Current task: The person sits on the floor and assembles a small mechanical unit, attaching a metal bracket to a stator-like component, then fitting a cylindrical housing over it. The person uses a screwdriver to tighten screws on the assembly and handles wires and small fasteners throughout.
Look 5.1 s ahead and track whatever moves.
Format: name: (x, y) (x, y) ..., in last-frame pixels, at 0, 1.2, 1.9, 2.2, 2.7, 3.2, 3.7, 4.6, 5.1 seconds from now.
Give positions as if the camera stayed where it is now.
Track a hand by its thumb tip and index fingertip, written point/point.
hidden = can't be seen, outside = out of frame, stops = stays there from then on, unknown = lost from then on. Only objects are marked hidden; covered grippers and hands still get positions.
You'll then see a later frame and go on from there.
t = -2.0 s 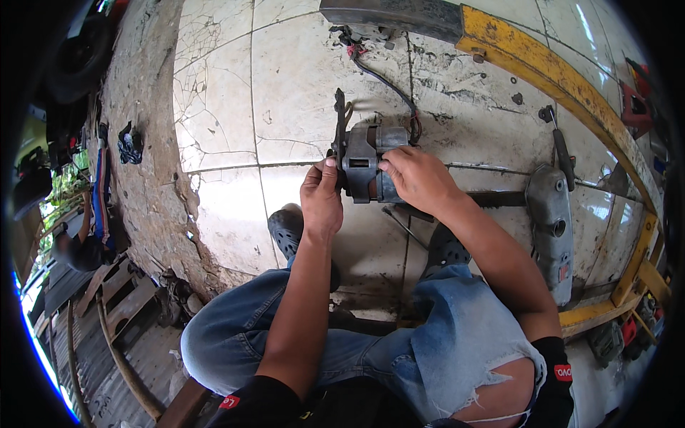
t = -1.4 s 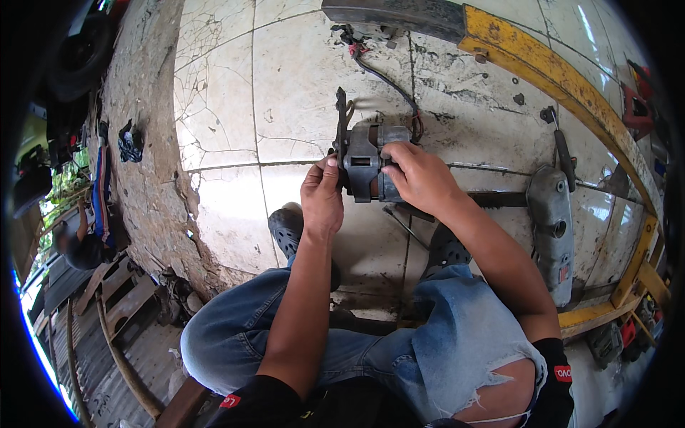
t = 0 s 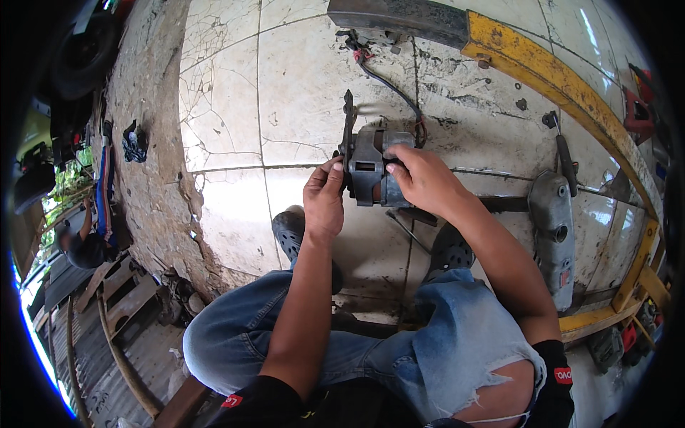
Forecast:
grey alternator with mounting arm and wires: (377, 167) (375, 166) (375, 166) (375, 165) (372, 163) (380, 161) (408, 155) (407, 177) (410, 185)
left hand: (336, 165)/(342, 158) (336, 161)/(342, 163) (367, 169)/(327, 153) (382, 163)/(332, 146) (375, 162)/(330, 151) (344, 174)/(324, 173) (376, 182)/(359, 184) (373, 210)/(364, 197) (369, 197)/(362, 184)
right hand: (392, 169)/(392, 158) (389, 169)/(390, 157) (421, 179)/(421, 171) (412, 183)/(404, 183) (408, 182)/(403, 182) (412, 172)/(416, 171) (436, 159)/(446, 154) (429, 210)/(433, 188) (426, 222)/(453, 190)

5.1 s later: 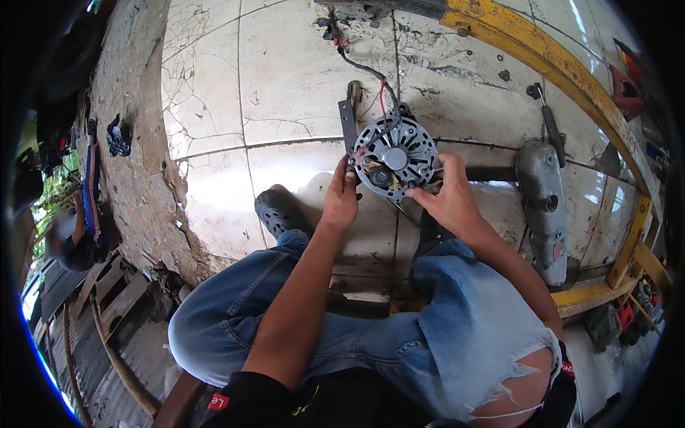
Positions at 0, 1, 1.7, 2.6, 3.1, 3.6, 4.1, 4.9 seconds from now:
grey alternator with mounting arm and wires: (394, 157) (382, 173) (400, 166) stops
small dark metal bracket with holes: (533, 92) (531, 91) (499, 100) (432, 112) (290, 79) hidden outside (470, 119)
folded reddish-brown sandpaper strip: hidden hidden hidden hidden hidden (648, 146) hidden (558, 138)
left hand: (352, 170)/(345, 159) (335, 167)/(329, 154) (325, 121)/(315, 103) (410, 109)/(410, 105) (256, 87)/(273, 80) unknown
right hand: (411, 191)/(437, 158) (523, 96)/(528, 98) (510, 105)/(504, 106) (463, 143)/(453, 140) (426, 196)/(423, 186) (636, 154)/(635, 147) unknown

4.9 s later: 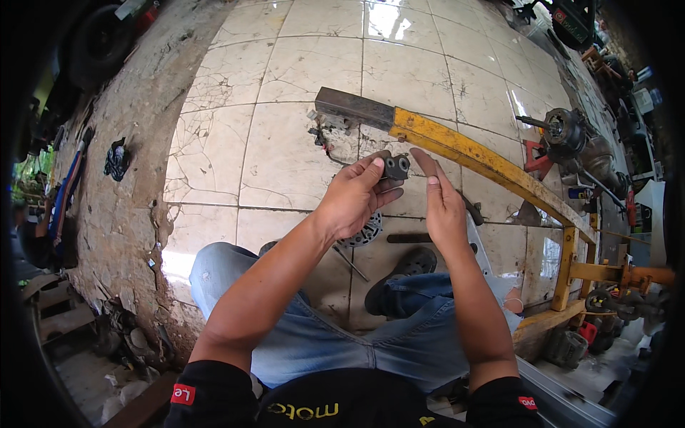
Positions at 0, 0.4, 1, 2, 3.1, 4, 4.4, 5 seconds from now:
small dark metal bracket with holes: (394, 167) (378, 177) (380, 166) (361, 167) (374, 177) (328, 119) (308, 113) (274, 113)
folded reddish-brown sandpaper strip: (426, 165) (383, 151) (388, 158) (367, 167) (394, 152) (406, 192) (408, 220) (408, 220)
thin silver-handled brush: (350, 263) (350, 263) (350, 263) (350, 263) (350, 263) (350, 263) (350, 263) (335, 270)
left hand: (380, 160)/(395, 157) (371, 167)/(389, 162) (365, 167)/(376, 157) (356, 168)/(368, 165) (350, 170)/(372, 166) (299, 111)/(315, 107) (263, 100)/(284, 92) (235, 112)/(255, 116)
right hand: (427, 179)/(428, 157) (381, 197)/(389, 163) (383, 212)/(383, 153) (378, 226)/(373, 164) (412, 188)/(402, 153) (412, 205)/(407, 188) (394, 254)/(397, 242) (352, 281)/(355, 277)

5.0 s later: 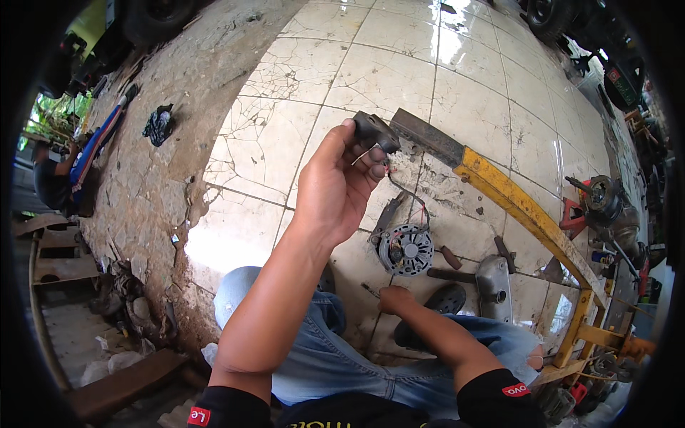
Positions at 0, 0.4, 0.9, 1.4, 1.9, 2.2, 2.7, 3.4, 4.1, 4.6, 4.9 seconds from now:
small dark metal bracket with holes: (376, 132) (382, 245) (382, 245) (382, 245) (381, 243) (426, 174) (470, 199) (465, 163) (473, 188) (475, 193) (474, 198)
thin silver-handled brush: (374, 292) (459, 288) (491, 260) (490, 253) (496, 246) (523, 226) (522, 219) (499, 226) (519, 209) (513, 213) (510, 207)
left hand: (349, 123)/(368, 132) (335, 128)/(334, 131) (335, 221)/(329, 208) (359, 277)/(353, 257) (349, 241)/(344, 236) (382, 155)/(377, 143) (440, 182)/(431, 168) (430, 163)/(426, 152) (436, 183)/(431, 172) (436, 189)/(431, 178) (433, 195)/(430, 182)
right hand: (385, 305)/(388, 302) (473, 288)/(474, 283) (498, 270)/(500, 266) (504, 270)/(504, 267) (506, 258)/(506, 249) (510, 245)/(509, 211) (532, 212)/(517, 196) (484, 214)/(480, 206) (499, 200)/(496, 194) (494, 199)/(490, 199) (497, 193)/(491, 196)

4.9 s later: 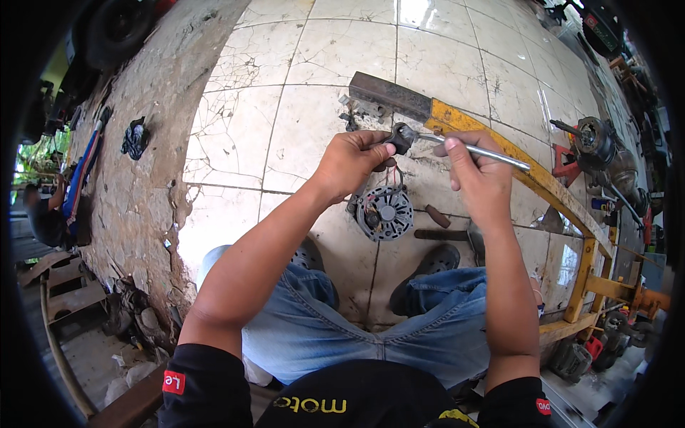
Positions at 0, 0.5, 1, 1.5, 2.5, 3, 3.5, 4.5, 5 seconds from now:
small dark metal bracket with holes: (401, 138) (403, 147) (402, 146) (419, 151) (402, 148) (396, 144) (397, 152) (404, 144) (394, 132)
thin silver-handled brush: (469, 148) (479, 140) (467, 152) (474, 166) (463, 155) (479, 150) (451, 162) (465, 151) (473, 151)
left hand: (391, 150)/(389, 139) (395, 158)/(394, 141) (394, 157)/(395, 139) (401, 148)/(406, 140) (393, 151)/(392, 150) (383, 149)/(382, 144) (383, 152)/(380, 145) (377, 145)/(386, 132) (380, 137)/(379, 130)
right hand: (457, 136)/(453, 141) (474, 129)/(465, 136) (452, 137)/(444, 138) (439, 150)/(432, 160) (448, 148)/(440, 145) (460, 145)/(454, 140) (438, 154)/(433, 148) (459, 141)/(448, 141) (461, 141)/(452, 136)

